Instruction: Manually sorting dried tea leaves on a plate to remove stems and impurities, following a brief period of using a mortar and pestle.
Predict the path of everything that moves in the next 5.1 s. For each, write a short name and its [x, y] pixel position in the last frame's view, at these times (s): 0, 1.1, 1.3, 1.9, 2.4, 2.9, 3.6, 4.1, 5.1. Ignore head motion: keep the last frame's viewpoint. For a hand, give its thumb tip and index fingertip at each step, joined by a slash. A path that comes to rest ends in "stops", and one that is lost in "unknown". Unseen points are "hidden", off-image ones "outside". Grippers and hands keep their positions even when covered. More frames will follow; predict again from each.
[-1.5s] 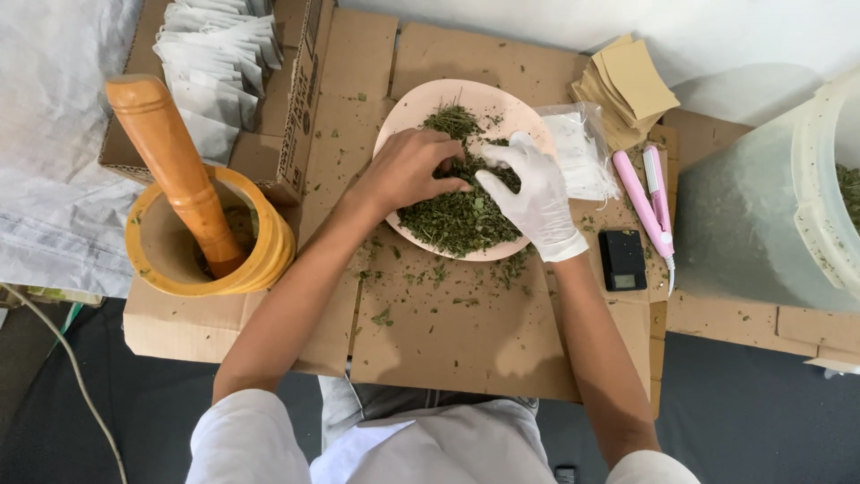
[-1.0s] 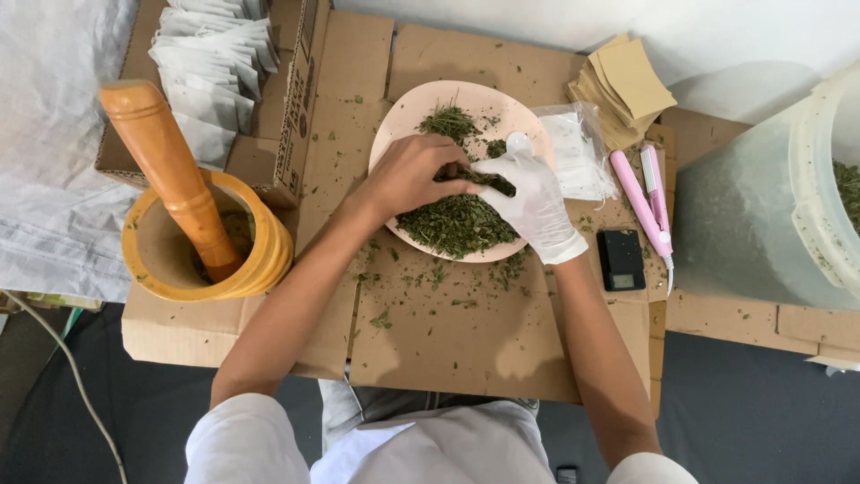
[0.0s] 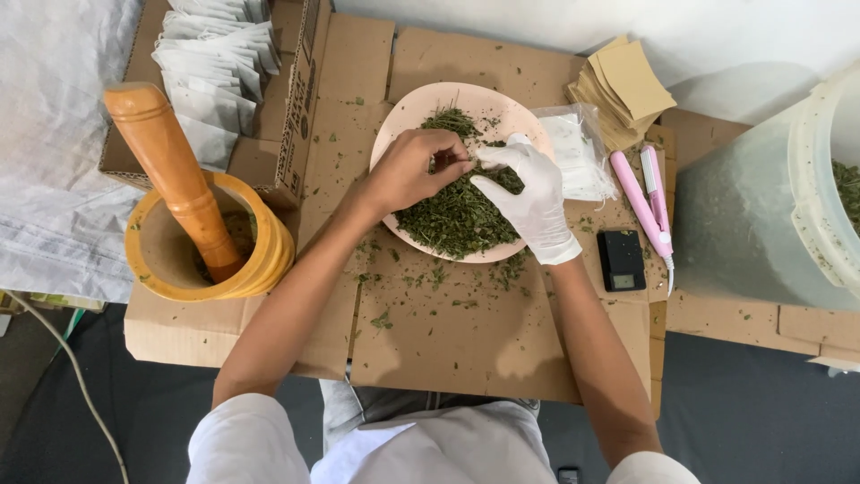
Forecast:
thin tea stem: [476, 163] [484, 156] [484, 157] [432, 112] hidden hidden hidden hidden hidden
left hand: [468, 162]/[465, 167] [481, 152]/[479, 158] [481, 148]/[483, 150] [424, 105]/[427, 108] [423, 107]/[420, 92] [421, 131]/[442, 126] [423, 143]/[440, 143] [421, 141]/[441, 137] [426, 144]/[450, 144]
right hand: [469, 177]/[477, 154] [482, 163]/[487, 162] [485, 161]/[489, 158] [482, 155]/[490, 146] [455, 184]/[468, 152] [450, 194]/[454, 164] [450, 191]/[454, 167] stops

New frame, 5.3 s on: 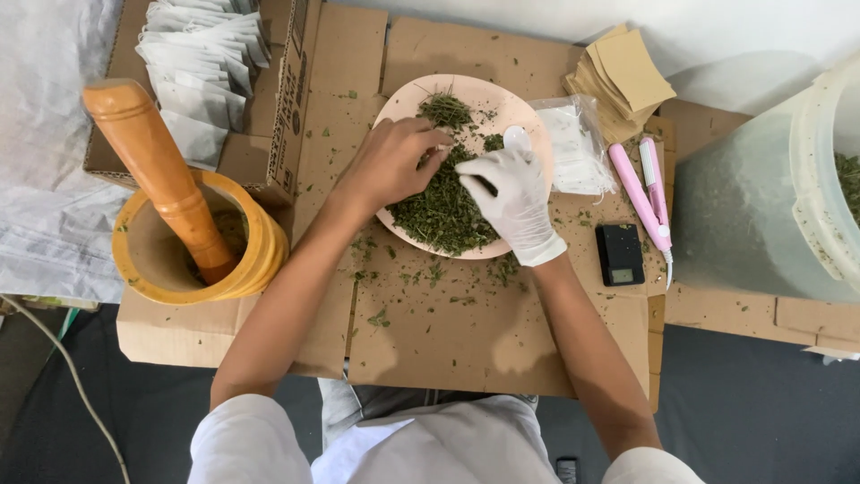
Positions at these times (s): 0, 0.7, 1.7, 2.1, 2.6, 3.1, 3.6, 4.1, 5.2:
thin tea stem: hidden hidden [454, 160] [439, 109] hidden hidden hidden hidden hidden
left hand: [436, 155]/[448, 150] [423, 127]/[432, 130] [442, 164]/[447, 165] [436, 111]/[438, 112] [428, 92]/[414, 82] [441, 115]/[437, 111] [444, 129]/[443, 133] [449, 158]/[449, 162] [456, 186]/[460, 174]
right hand: [460, 177]/[457, 170] [434, 197]/[426, 170] [461, 166]/[461, 163] [467, 165]/[470, 160] [458, 172]/[460, 164] [449, 185]/[445, 177] [457, 194]/[454, 174] [463, 194]/[474, 151] [476, 178]/[476, 145]

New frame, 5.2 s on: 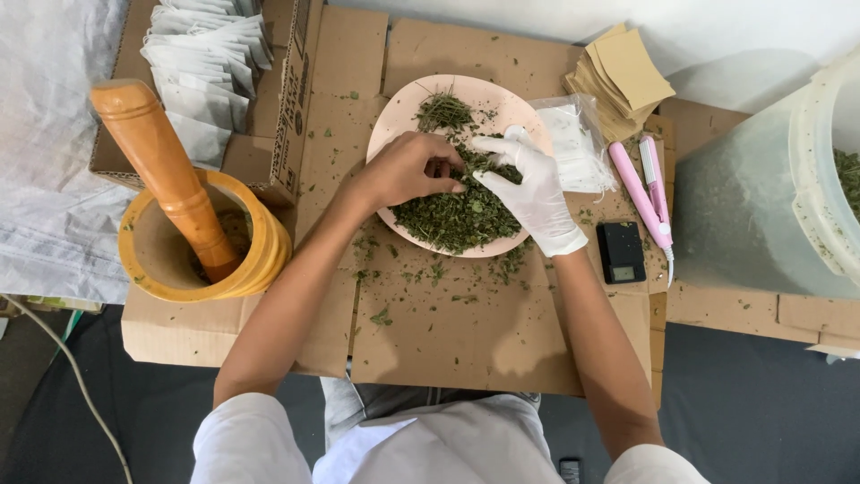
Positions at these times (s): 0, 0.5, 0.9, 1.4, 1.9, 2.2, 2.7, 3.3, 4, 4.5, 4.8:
small bunch of tea stems: hidden hidden hidden hidden [472, 168] [472, 167] [496, 154] [493, 154] [485, 157] [485, 155] [477, 163]
left hand: [457, 184]/[461, 171] [449, 173]/[452, 174] [447, 164]/[449, 168] [450, 165]/[454, 168] [463, 175]/[466, 177] [465, 171]/[466, 174] [476, 182]/[479, 174] [472, 187]/[474, 190] [477, 150]/[480, 152] [448, 184]/[448, 187] [463, 164]/[464, 164]
right hand: [477, 175]/[477, 143] [484, 164]/[476, 139] [456, 191]/[463, 184] [469, 174]/[473, 163] [473, 168]/[470, 161] [471, 166]/[472, 164] [491, 154]/[496, 152] [489, 154]/[496, 147] [478, 166]/[481, 155] [484, 160]/[488, 152] [474, 166]/[479, 158]

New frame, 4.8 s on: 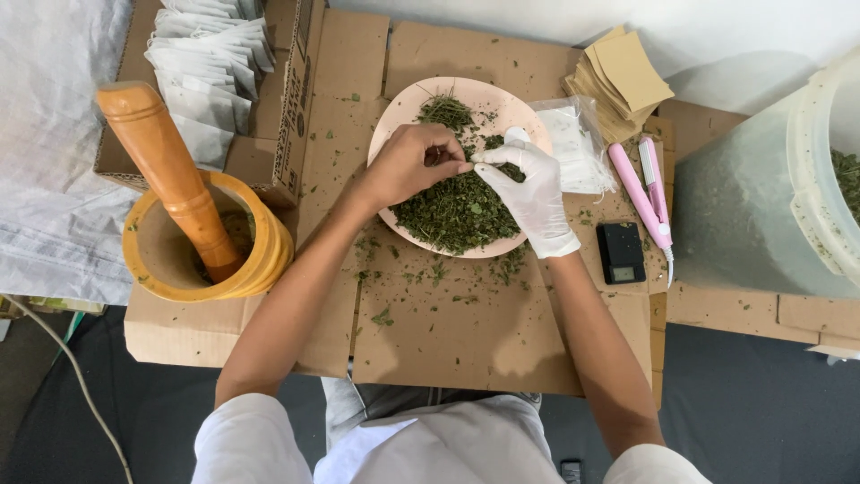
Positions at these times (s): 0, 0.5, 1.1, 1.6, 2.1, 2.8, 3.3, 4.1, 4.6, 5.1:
small bunch of tea stems: [477, 163] [477, 163] [484, 154] [482, 155] [471, 164] [489, 148] [491, 152] [483, 157] [482, 160] [478, 164]
left hand: [463, 164]/[464, 164] [475, 155]/[476, 155] [439, 198]/[433, 203] [450, 179]/[451, 183] [460, 171]/[456, 175] [424, 243]/[424, 226] [434, 231]/[430, 228] [456, 178]/[452, 177] [463, 166]/[458, 165] [468, 169]/[463, 168]
right hand: [474, 166]/[479, 157] [473, 168]/[473, 163] [485, 157]/[488, 154] [482, 159]/[485, 155] [470, 169]/[473, 162] [487, 153]/[491, 151] [490, 152]/[488, 151] [479, 158]/[480, 153] [478, 162]/[479, 153] [474, 166]/[477, 160]

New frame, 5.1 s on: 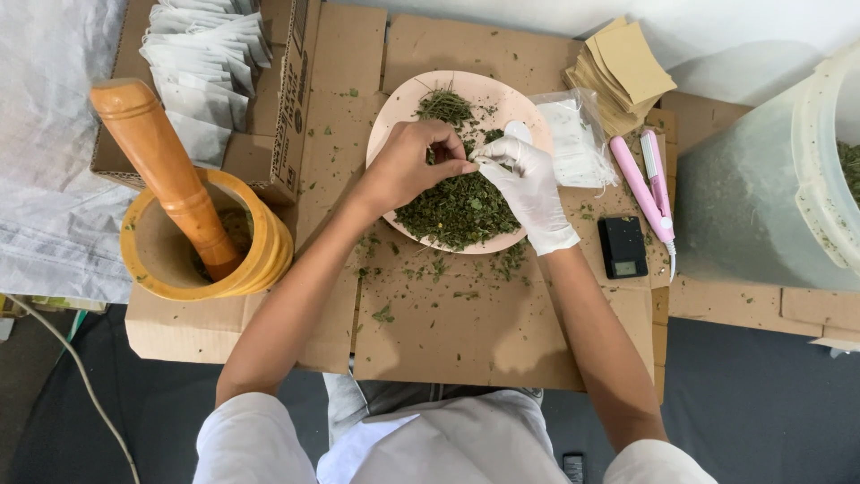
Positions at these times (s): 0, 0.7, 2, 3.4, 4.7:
left hand: [468, 165]/[463, 164] [451, 186]/[451, 186] [457, 168]/[455, 171] [426, 170]/[427, 167] [447, 171]/[445, 171]
right hand: [474, 162]/[477, 156] [490, 151]/[491, 148] [473, 160]/[477, 159] [490, 151]/[492, 150] [468, 161]/[468, 160]

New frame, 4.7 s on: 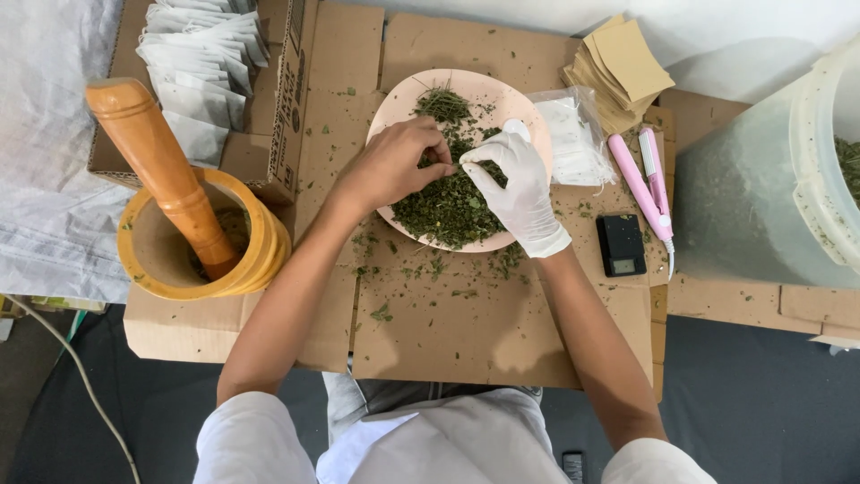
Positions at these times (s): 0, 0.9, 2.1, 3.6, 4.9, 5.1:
small bunch of tea stems: [465, 161] [468, 160] [476, 153] [444, 80] hidden hidden
left hand: [445, 170]/[443, 170] [456, 160]/[459, 163] [455, 146]/[463, 165] [411, 93]/[419, 108] [446, 166]/[451, 159] [450, 177]/[454, 164]
right hand: [466, 160]/[466, 159] [470, 157]/[471, 157] [477, 156]/[480, 156] [456, 75]/[438, 74] [487, 170]/[477, 154] [476, 177]/[475, 161]

